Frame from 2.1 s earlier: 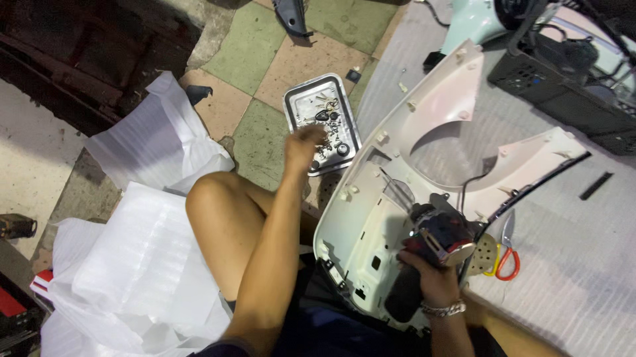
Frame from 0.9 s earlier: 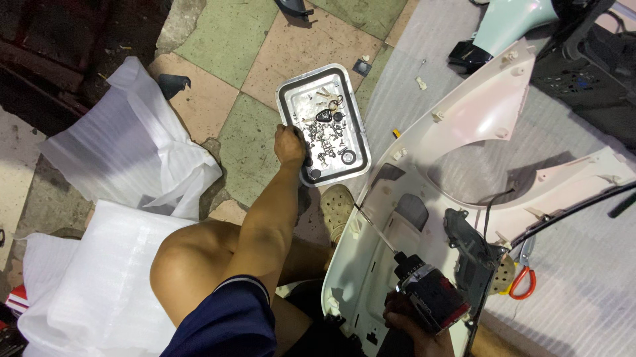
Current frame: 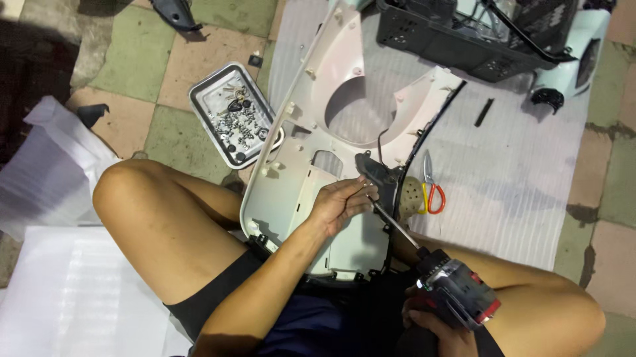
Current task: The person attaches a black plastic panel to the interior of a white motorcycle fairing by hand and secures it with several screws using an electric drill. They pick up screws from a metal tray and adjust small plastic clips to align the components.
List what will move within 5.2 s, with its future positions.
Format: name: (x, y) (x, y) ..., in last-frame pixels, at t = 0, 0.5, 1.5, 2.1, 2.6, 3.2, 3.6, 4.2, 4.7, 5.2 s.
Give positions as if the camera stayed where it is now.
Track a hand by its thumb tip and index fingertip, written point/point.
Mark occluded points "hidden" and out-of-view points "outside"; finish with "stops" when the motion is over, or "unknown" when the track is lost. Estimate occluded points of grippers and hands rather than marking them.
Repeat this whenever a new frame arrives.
cordless drill: (452, 293) (456, 301) (452, 257) (445, 238) (453, 238) (441, 231) (438, 224) (483, 183) (460, 197) (472, 208)
white motorcycle fairing: (338, 164) (338, 164) (343, 163) (346, 162) (351, 163) (353, 162) (352, 166) (352, 163) (359, 167) (372, 158)
small screw: (370, 197) (373, 198) (390, 216) (388, 212) (395, 215) (395, 213) hidden hidden hidden hidden
left hand: (361, 177)/(370, 184) (368, 191)/(378, 196) (372, 248)/(370, 229) (376, 255)/(374, 228) (380, 257)/(378, 229) (379, 254)/(377, 226) (381, 256)/(379, 226) (381, 253)/(375, 225) (319, 207)/(314, 182) (275, 188)/(265, 176)
right hand: (412, 317)/(414, 292) (416, 323)/(415, 299) (428, 270)/(426, 265) (422, 262)/(426, 255) (431, 258)/(430, 258) (428, 255)/(433, 256) (447, 253)/(449, 247) (496, 202)/(513, 187) (436, 198)/(455, 200) (419, 233)/(416, 237)

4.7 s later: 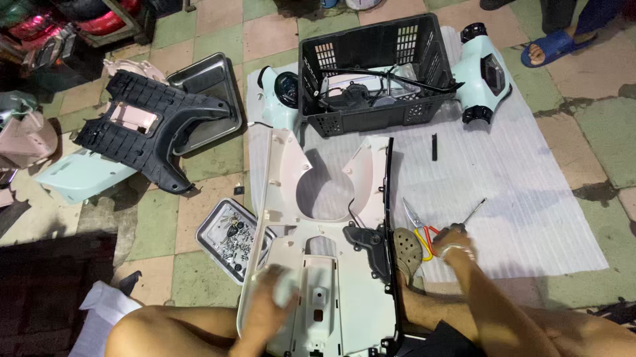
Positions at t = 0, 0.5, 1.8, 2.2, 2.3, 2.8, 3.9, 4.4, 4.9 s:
cordless drill: (452, 235) (451, 250) stops
white motorcycle fairing: (323, 243) (335, 232) (348, 242) (350, 250) (350, 252) (341, 250) (331, 220) (315, 241) (275, 273)
long curved black trim strip: (402, 79) (402, 79) (402, 79) (402, 79) (402, 79) (402, 79) (400, 85) (414, 115) (290, 280)
left hand: (298, 290)/(289, 270) (275, 287)/(266, 278) (145, 284)/(145, 297) (190, 254)/(182, 264) (185, 252)/(175, 261) (166, 262)/(161, 278) (293, 278)/(290, 270) (297, 281)/(293, 274) (250, 270)/(273, 273)
right hand: (432, 245)/(454, 240) (421, 286)/(425, 291) (378, 278)/(384, 259) (357, 281)/(362, 263) (356, 285)/(360, 263) (358, 293)/(362, 270) (454, 79)/(461, 83) (473, 60)/(482, 71) (331, 319)/(336, 318)

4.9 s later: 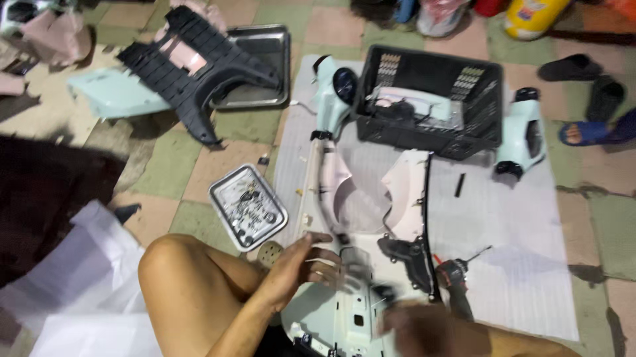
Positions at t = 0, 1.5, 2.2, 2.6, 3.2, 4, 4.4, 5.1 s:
white motorcycle fairing: (363, 253) (375, 226) (378, 234) (378, 235) (377, 236) stops
long curved black trim strip: (353, 260) (302, 172) stops
left hand: (309, 238)/(327, 246) (318, 296)/(324, 282) (318, 308)/(324, 300) (317, 312)/(322, 305) (315, 317)/(315, 311) (299, 299)/(296, 292) (290, 304)/(283, 301) (289, 302)/(286, 301)
right hand: (393, 307)/(395, 307) (324, 315)/(332, 296) (322, 331)/(333, 310) (321, 332)/(331, 311) (320, 330)/(329, 311) (309, 315)/(318, 297) (300, 320)/(311, 301) (299, 322)/(306, 305)

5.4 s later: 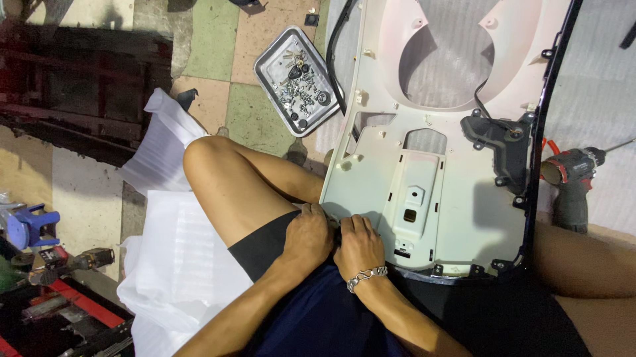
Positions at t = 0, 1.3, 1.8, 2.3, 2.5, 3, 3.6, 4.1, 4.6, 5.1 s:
white motorcycle fairing: (435, 141) (441, 135) (443, 135) (441, 138) (445, 138) (448, 139) (444, 136) (442, 136) (441, 138) (430, 133)
left hand: (328, 228)/(316, 216) (329, 180)/(330, 176) (349, 213)/(356, 208) (340, 176)/(342, 163) (344, 175)/(344, 170) (345, 176)/(339, 172) (351, 174)/(338, 173) (333, 147)/(328, 156) (360, 182)/(356, 171) (342, 106)/(342, 103)
right hand: (344, 244)/(345, 228) (335, 236)/(354, 220) (354, 212)/(354, 211) (360, 184)/(363, 186) (359, 181)/(356, 175) (355, 182)/(352, 172) (355, 183)/(352, 173) (349, 178)/(349, 171) (365, 172)/(358, 169) (361, 174)/(355, 176)

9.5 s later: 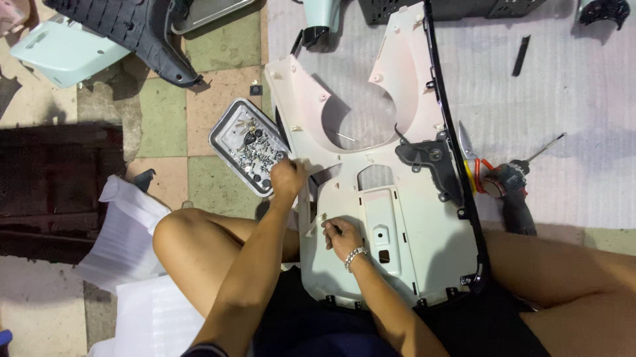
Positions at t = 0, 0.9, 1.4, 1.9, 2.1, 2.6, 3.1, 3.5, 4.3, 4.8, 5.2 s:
white motorcycle fairing: (380, 176) (383, 178) (379, 179) (379, 182) (379, 184) (377, 182) (378, 184) (379, 182) (368, 188) (373, 183) (375, 178)
left hand: (303, 164)/(295, 167) (301, 169)/(299, 166) (302, 159)/(300, 158) (302, 156)/(299, 156) (304, 158)/(302, 160) (298, 163)/(296, 165) (303, 160)/(297, 164) (303, 155)/(293, 159) (341, 194)/(338, 190) (298, 161)/(294, 164) (291, 168)/(299, 168)
right hand: (327, 224)/(323, 227) (329, 222)/(328, 225) (327, 226)/(326, 227) (323, 226)/(323, 229) (322, 226)/(321, 227) (322, 225)/(321, 227) (322, 227)/(321, 229) (324, 227)/(322, 230) (449, 90)/(431, 84) (361, 146)/(360, 141) (357, 144)/(361, 140)

